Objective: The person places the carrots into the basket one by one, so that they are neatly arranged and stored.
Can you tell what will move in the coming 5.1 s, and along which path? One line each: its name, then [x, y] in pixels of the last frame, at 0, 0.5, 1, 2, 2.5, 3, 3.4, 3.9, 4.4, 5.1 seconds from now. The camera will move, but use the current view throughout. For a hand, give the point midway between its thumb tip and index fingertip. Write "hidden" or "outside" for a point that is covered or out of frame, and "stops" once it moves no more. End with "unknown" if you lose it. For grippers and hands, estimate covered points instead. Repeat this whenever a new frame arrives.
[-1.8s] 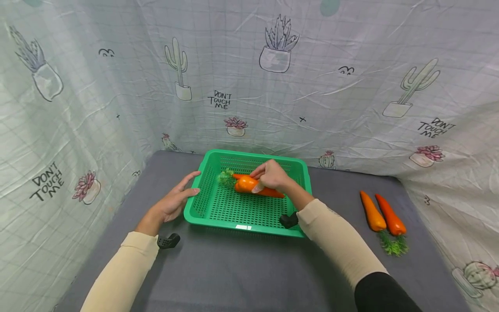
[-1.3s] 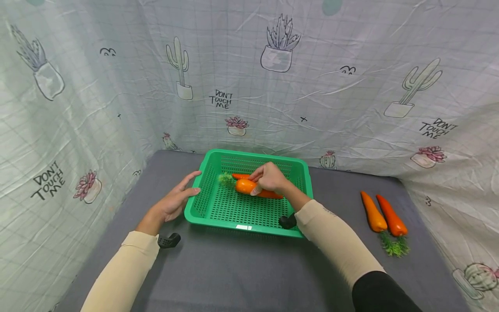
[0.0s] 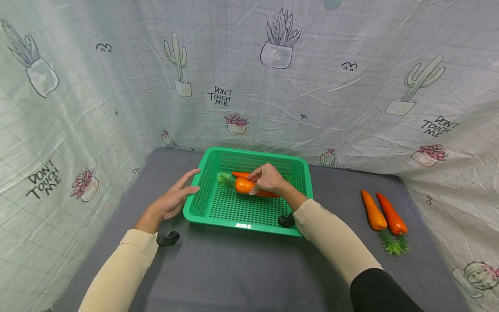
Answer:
orange toy carrot with green leaves: [253, 189] [253, 190] [253, 192] [250, 198] stops
right hand: [246, 188] [246, 190] [246, 192] [248, 194] [255, 185] [265, 179] [274, 175] [284, 172] [296, 171] [312, 174]

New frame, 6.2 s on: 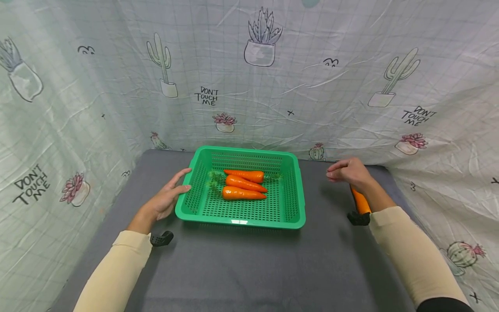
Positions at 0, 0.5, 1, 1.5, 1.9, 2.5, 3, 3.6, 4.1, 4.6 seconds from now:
light orange toy carrot with green leaves: [362, 202] [362, 202] [362, 202] [362, 202] [360, 199] [356, 197] [355, 197] [352, 198] [348, 194] [341, 192]
right hand: [326, 173] [337, 178] [348, 184] [356, 191] [358, 195] [356, 200] [355, 202] [353, 203] [347, 201] [341, 197]

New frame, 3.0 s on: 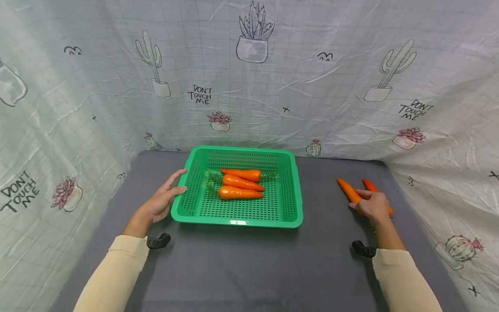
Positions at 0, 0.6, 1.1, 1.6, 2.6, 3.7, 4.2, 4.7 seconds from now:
light orange toy carrot with green leaves: [352, 195] [349, 196] [345, 193] [338, 189] [321, 182] [301, 176] [291, 177] [278, 179]
right hand: [354, 198] [351, 200] [345, 197] [339, 194] [325, 186] [306, 180] [297, 181] [284, 182]

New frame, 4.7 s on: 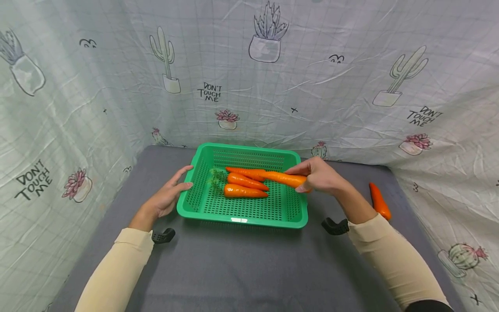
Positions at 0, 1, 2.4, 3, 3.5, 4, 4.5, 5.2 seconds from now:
light orange toy carrot with green leaves: [285, 179] [261, 180] [242, 185] [242, 187] [240, 189] [241, 190] [242, 192] [244, 198]
right hand: [291, 183] [266, 182] [246, 187] [244, 188] [242, 190] [244, 190] [246, 191] [247, 198]

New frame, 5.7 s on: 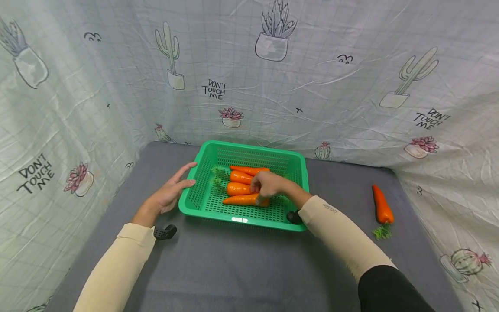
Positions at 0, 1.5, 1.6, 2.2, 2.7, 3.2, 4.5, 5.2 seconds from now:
right hand: [253, 199] [254, 202] [253, 202] [254, 201] [254, 196] [269, 174] [333, 168] [363, 183]

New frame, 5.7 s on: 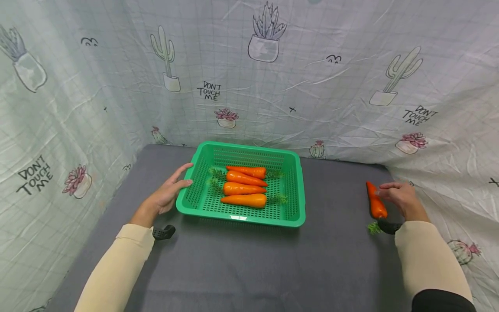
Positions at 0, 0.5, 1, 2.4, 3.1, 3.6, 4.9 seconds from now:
dark orange toy carrot with green leaves: [376, 201] [372, 200] [368, 199] [341, 187] [334, 183] [325, 181] [299, 182]

